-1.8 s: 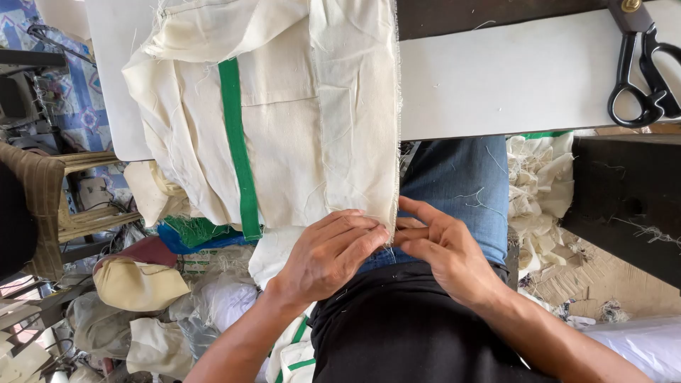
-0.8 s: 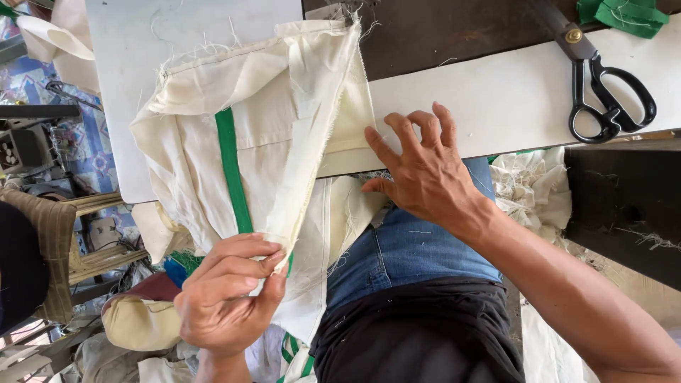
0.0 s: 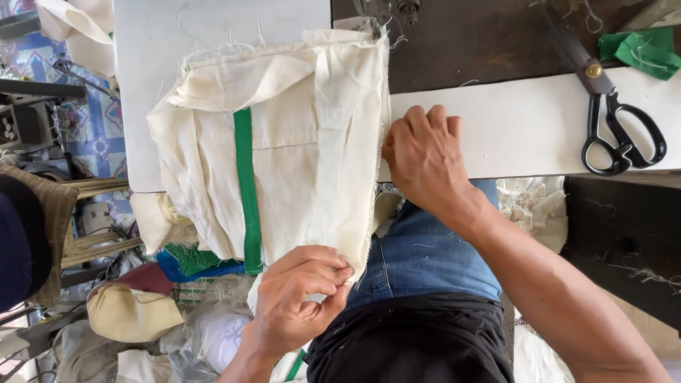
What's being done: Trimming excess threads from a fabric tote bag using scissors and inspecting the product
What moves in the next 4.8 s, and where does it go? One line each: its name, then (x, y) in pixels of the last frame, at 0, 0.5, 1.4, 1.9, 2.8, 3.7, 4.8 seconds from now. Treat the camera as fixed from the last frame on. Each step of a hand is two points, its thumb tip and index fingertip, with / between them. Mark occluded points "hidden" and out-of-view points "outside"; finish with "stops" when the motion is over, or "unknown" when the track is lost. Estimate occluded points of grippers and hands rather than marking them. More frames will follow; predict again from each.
cream tote bag with green handles: (277, 149) (272, 154) (269, 147) (272, 148) (279, 134) (279, 133) (271, 122)
left hand: (350, 279)/(328, 292) (350, 277)/(330, 293) (356, 273)/(332, 291) (334, 104)/(331, 81) (288, 35)/outside (308, 43)/(326, 31) (368, 77)/(384, 44)
right hand: (390, 145)/(400, 147) (393, 142)/(402, 148) (387, 140)/(374, 137) (390, 139)/(381, 146) (388, 135)/(384, 141) (379, 138)/(372, 142) (375, 137)/(373, 143)

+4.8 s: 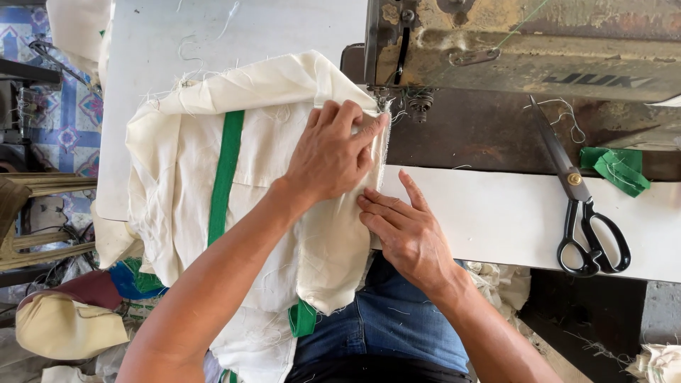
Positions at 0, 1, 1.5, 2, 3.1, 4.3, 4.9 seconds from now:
cream tote bag with green handles: (261, 183) (265, 187) (267, 187) (265, 181) (259, 175) (249, 159) (255, 158)
left hand: (365, 148)/(385, 121) (368, 106)/(357, 118) (367, 108)/(358, 120) (366, 96)/(361, 109) (358, 134)/(377, 133) (342, 156)/(339, 119) (356, 187)/(368, 150)
right hand: (366, 217)/(364, 219) (379, 222)/(365, 220) (390, 218)/(375, 218) (385, 204)/(375, 208) (385, 198)/(367, 196) (378, 156)/(369, 158) (373, 161)/(371, 166)

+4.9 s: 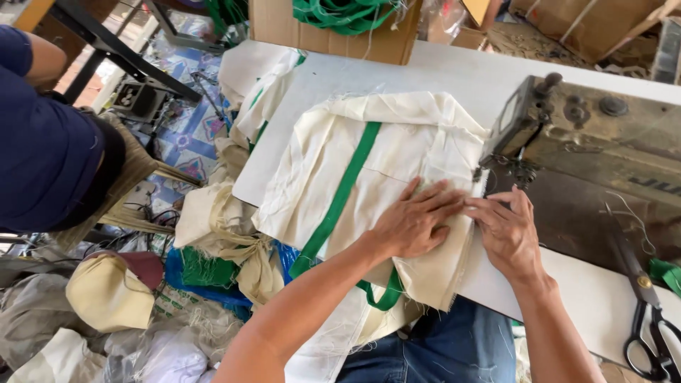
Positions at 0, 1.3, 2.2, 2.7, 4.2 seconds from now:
left hand: (448, 231)/(467, 205) (457, 220)/(465, 210) (461, 225)/(459, 215) (459, 220)/(466, 214) (455, 222)/(468, 215)
right hand: (471, 212)/(468, 217) (484, 215)/(469, 209) (480, 215)/(472, 214) (485, 215)/(472, 212) (459, 232)/(466, 233)

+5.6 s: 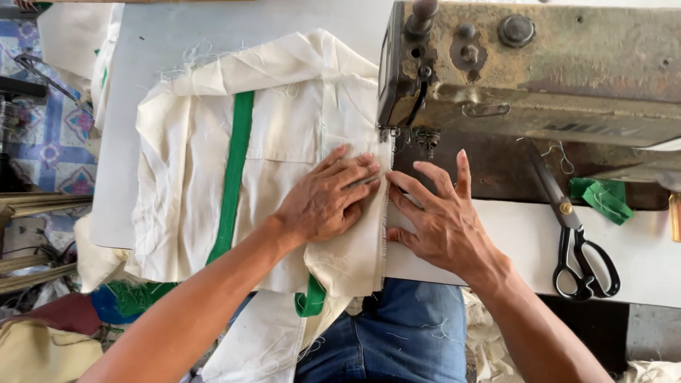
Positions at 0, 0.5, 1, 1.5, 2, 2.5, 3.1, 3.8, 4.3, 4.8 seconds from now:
cream tote bag with green handles: (266, 170) (260, 143) (266, 149) (269, 150) (266, 148) (271, 123) (276, 127) (265, 125) (271, 129) (268, 124)
left hand: (365, 201)/(379, 186) (365, 172)/(374, 159) (375, 198)/(381, 154) (370, 200)/(381, 158) (365, 201)/(383, 160) (372, 180)/(382, 135) (372, 246)/(365, 234) (372, 249)/(368, 234) (369, 238)/(367, 233) (363, 221)/(361, 224)
right hand: (381, 238)/(389, 187) (381, 208)/(391, 158) (372, 298)/(395, 257) (370, 284)/(390, 265) (367, 281)/(385, 268) (378, 253)/(386, 241) (379, 275)/(383, 243) (375, 238)/(381, 242) (381, 235)/(384, 234) (380, 226)/(387, 229)

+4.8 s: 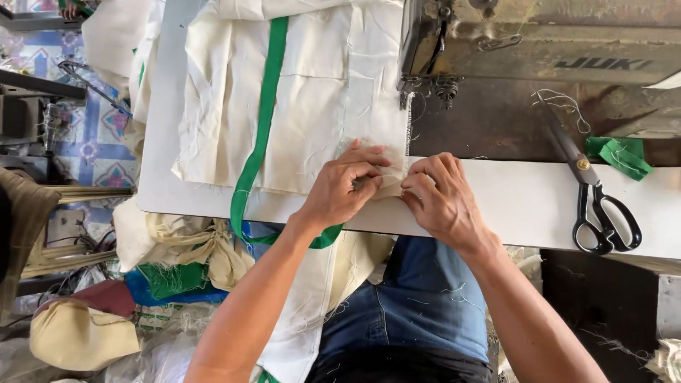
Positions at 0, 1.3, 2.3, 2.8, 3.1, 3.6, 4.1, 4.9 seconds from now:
cream tote bag with green handles: (298, 90) (298, 95) (301, 85) (301, 65) (309, 59) (308, 59) (307, 57) (312, 44)
left hand: (384, 180)/(382, 184) (392, 202)/(387, 202) (392, 176)/(398, 163) (393, 151)/(398, 141) (396, 129)/(394, 120) (397, 147)/(396, 139) (400, 153)/(402, 147) (384, 130)/(402, 112)
right hand: (400, 185)/(407, 185) (398, 200)/(396, 205) (404, 193)/(398, 198) (398, 163)/(396, 169) (405, 137)/(404, 144) (396, 169)/(408, 155) (393, 189)/(403, 155) (400, 162)/(408, 121)

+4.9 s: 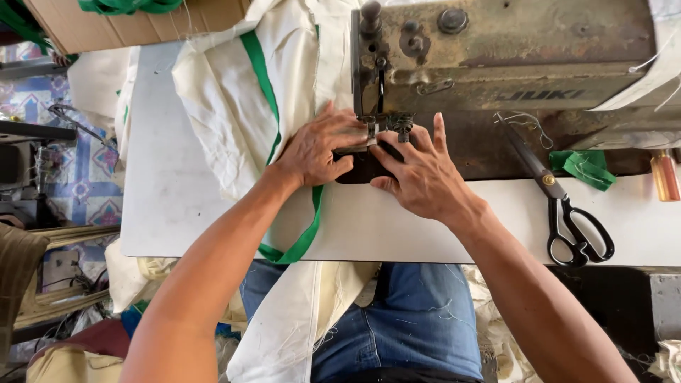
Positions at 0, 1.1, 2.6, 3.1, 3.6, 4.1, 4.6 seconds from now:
cream tote bag with green handles: (275, 83) (273, 84) (277, 78) (278, 75) (204, 121) (228, 186) (230, 177)
left hand: (354, 156)/(370, 138) (353, 149)/(364, 133) (359, 111)/(354, 110) (368, 108)/(365, 77) (288, 151)/(277, 125) (323, 227)/(309, 238) (307, 222)/(306, 232)
right hand: (370, 187)/(375, 147) (596, 194)/(639, 152) (680, 196)/outside unknown

